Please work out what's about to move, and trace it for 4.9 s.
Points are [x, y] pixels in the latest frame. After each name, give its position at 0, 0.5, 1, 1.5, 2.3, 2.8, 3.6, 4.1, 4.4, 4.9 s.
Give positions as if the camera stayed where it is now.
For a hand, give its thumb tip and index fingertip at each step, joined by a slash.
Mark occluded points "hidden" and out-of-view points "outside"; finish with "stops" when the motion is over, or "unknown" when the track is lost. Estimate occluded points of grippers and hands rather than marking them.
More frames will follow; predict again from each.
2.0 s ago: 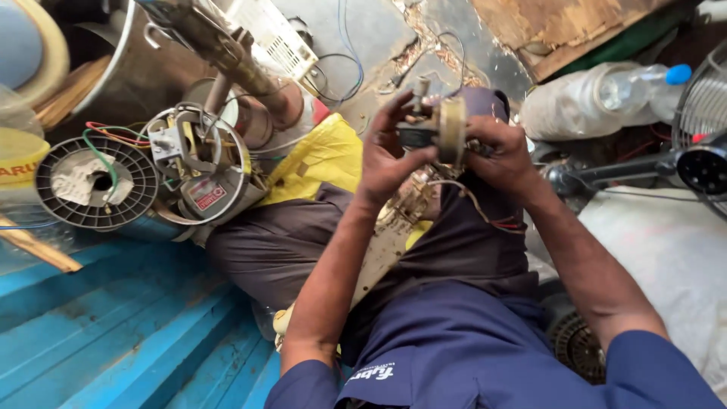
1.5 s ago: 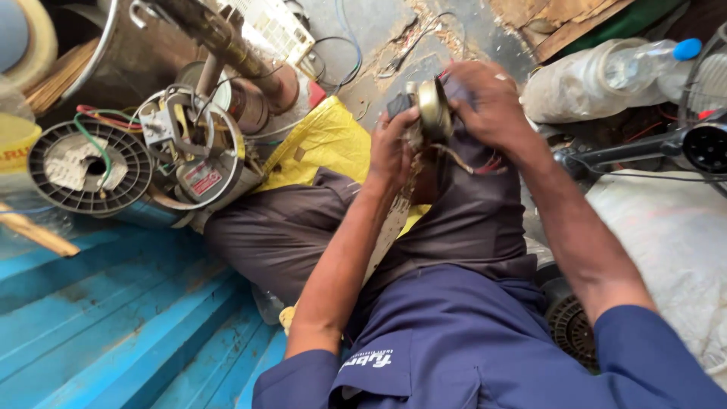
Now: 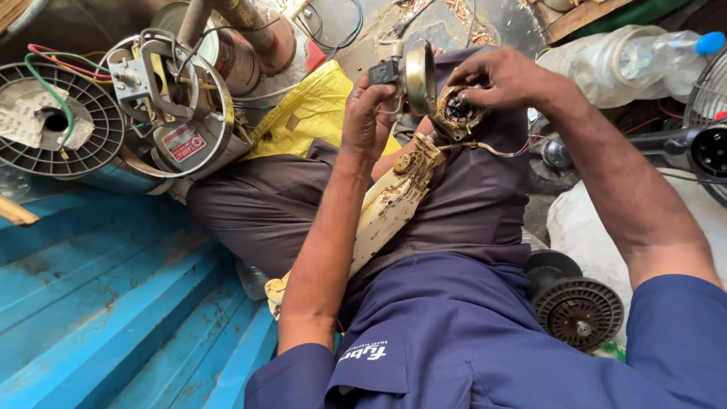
round metal motor end cover with gearbox and capacitor: [411, 78] [388, 82] [385, 132] [389, 151] [286, 109] [301, 114] [282, 135] stops
fan motor with wires on a cream arm: [458, 110] [458, 112] [452, 132] [452, 129] [424, 118] [423, 112] [416, 116] stops
left hand: [388, 90]/[391, 70] [360, 85]/[375, 79] [353, 101]/[370, 93] [413, 137]/[386, 105] [297, 108]/[309, 101] [327, 130]/[320, 108] [352, 128]/[345, 104] [352, 129]/[346, 106] [358, 125]/[355, 108] [404, 122]/[403, 103]
right hand: [465, 97]/[451, 80] [468, 99]/[453, 80] [461, 114]/[447, 92] [458, 120]/[447, 96] [434, 104]/[425, 87] [432, 87]/[425, 54] [429, 120]/[426, 106] [429, 113]/[432, 100] [427, 114]/[425, 103] [423, 113]/[426, 100]

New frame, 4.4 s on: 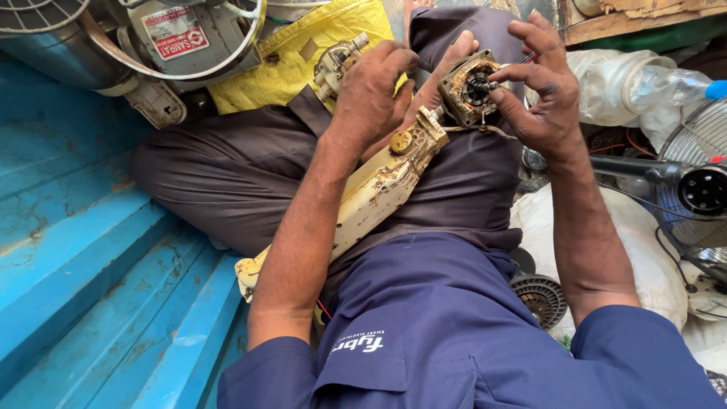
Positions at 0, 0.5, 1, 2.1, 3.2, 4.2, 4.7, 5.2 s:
round metal motor end cover with gearbox and capacitor: [336, 70] [336, 70] [336, 70] [336, 70] [336, 70] [336, 70] [375, 71] [503, 31]
fan motor with wires on a cream arm: [475, 89] [480, 91] [473, 89] [473, 94] [497, 106] [494, 90] [486, 87] [496, 89]
left hand: [411, 83]/[414, 62] [472, 96]/[479, 74] [343, 51]/[342, 46] [315, 55]/[315, 58] [506, 93]/[502, 87] [483, 89]/[488, 69] [366, 101]/[354, 30] [423, 32]/outside
right hand: [492, 93]/[495, 81] [491, 92]/[500, 78] [499, 93]/[509, 73] [485, 99]/[489, 87] [492, 95]/[497, 79] [547, 63]/[552, 59] [547, 35]/[536, 41] [530, 42]/[520, 36]

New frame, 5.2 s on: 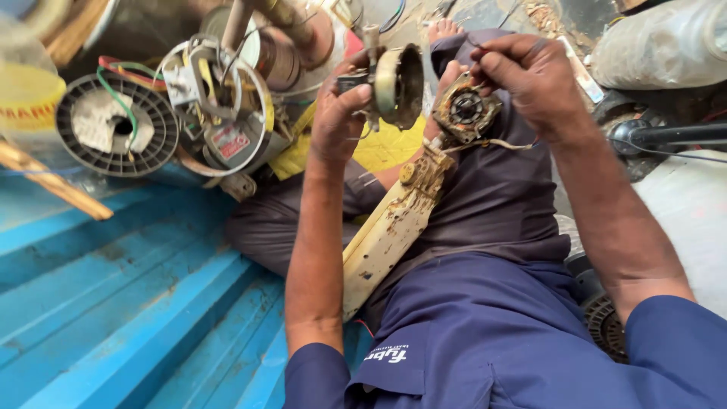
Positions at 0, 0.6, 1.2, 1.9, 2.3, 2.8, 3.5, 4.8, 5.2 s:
round metal motor end cover with gearbox and capacitor: [389, 86] [422, 56] [438, 55] [437, 65] [443, 64] [451, 70] [439, 69] [449, 67] [436, 69]
fan motor with wires on a cream arm: [467, 108] [472, 110] [470, 116] [471, 121] [473, 121] [468, 120] [470, 117] [471, 122] [475, 123]
left hand: [366, 92]/[378, 52] [403, 44]/[409, 54] [414, 43]/[431, 40] [425, 51]/[427, 52] [427, 47]/[435, 49] [445, 60]/[435, 56] [427, 51]/[424, 54] [439, 54]/[440, 57] [428, 56]/[422, 58]
right hand: [486, 58]/[478, 55] [474, 47]/[470, 46] [473, 44]/[474, 44] [465, 43]/[470, 41] [465, 44]/[481, 40] [460, 43]/[466, 43] [460, 48]/[484, 44] [468, 42]/[471, 50] [464, 49]/[477, 43]

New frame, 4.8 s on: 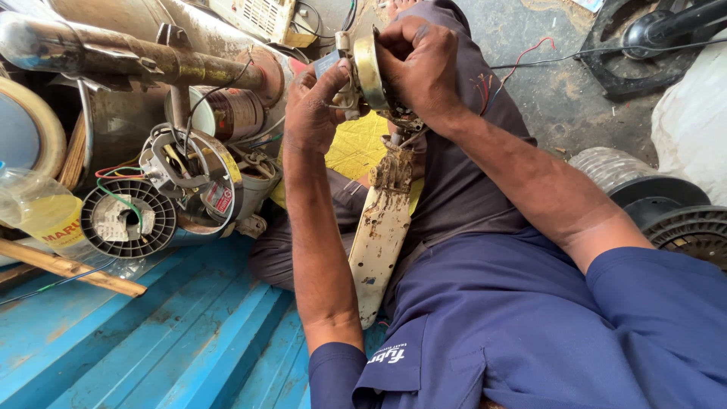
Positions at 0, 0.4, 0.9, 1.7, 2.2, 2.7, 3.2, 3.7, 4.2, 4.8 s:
round metal motor end cover with gearbox and capacitor: [361, 72] [355, 76] [358, 77] [351, 69] [350, 88] [344, 84] [347, 58] [352, 61] [348, 57] [361, 60]
fan motor with wires on a cream arm: [404, 114] [404, 116] [407, 109] [407, 104] [407, 101] [408, 98] [403, 101] stops
left hand: [341, 67]/[354, 62] [335, 70]/[344, 67] [331, 63]/[349, 69] [321, 66]/[337, 60] [330, 84]/[334, 69] [313, 83]/[324, 73] [319, 55]/[329, 47] [321, 60]/[329, 49] [326, 61]/[335, 46] [340, 59]/[344, 48]
right hand: [367, 42]/[377, 46] [363, 52]/[373, 41] [383, 63]/[380, 47] [380, 63]/[382, 50] [397, 32]/[403, 25] outside [385, 19]/[390, 7] [380, 22]/[377, 20] [366, 35]/[368, 37] [366, 31]/[368, 29]

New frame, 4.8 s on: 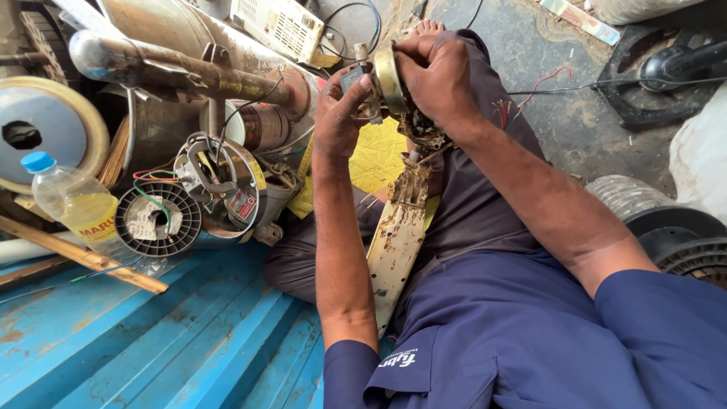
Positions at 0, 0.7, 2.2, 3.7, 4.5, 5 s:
round metal motor end cover with gearbox and capacitor: [383, 82] [380, 83] [399, 78] [412, 100] [422, 107] [423, 110]
fan motor with wires on a cream arm: [423, 125] [425, 127] [422, 125] [437, 116] stops
left hand: [364, 80]/[368, 70] [357, 85]/[370, 73] [387, 72]/[377, 61] [422, 106]/[385, 77] [448, 136]/[397, 87] [439, 132]/[402, 90]
right hand: [389, 56]/[391, 55] [404, 67]/[410, 67] [405, 55]/[404, 53] [414, 63]/[410, 65] [426, 60]/[423, 71] [425, 90]/[421, 77]

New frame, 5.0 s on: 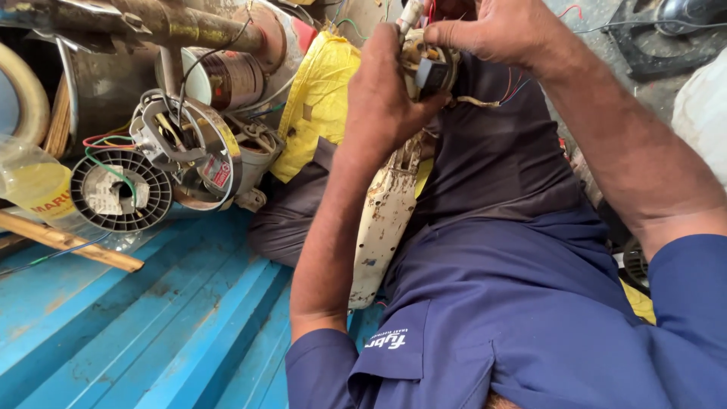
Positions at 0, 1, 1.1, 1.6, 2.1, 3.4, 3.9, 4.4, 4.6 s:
round metal motor end cover with gearbox and capacitor: [424, 64] [434, 65] [434, 63] [436, 52] [451, 44] [438, 55] [441, 55] [433, 46] [438, 48]
fan motor with wires on a cream arm: [443, 70] [448, 76] [448, 73] [452, 65] [465, 61] [446, 73] [450, 70] [443, 60] [446, 63]
left hand: [441, 91]/[400, 38] [446, 88]/[402, 47] [441, 81]/[397, 43] [450, 73]/[411, 30] [453, 73]/[423, 36] [409, 30]/[401, 5] [431, 40]/[414, 35] [358, 128]/[329, 112] [359, 129]/[336, 116]
right hand: [426, 38]/[422, 20] [431, 40]/[433, 28] [433, 40]/[433, 32] [441, 50]/[432, 38] [456, 46]/[448, 40] [464, 10]/outside outside [394, 1]/[392, 4] [417, 22]/[412, 22]

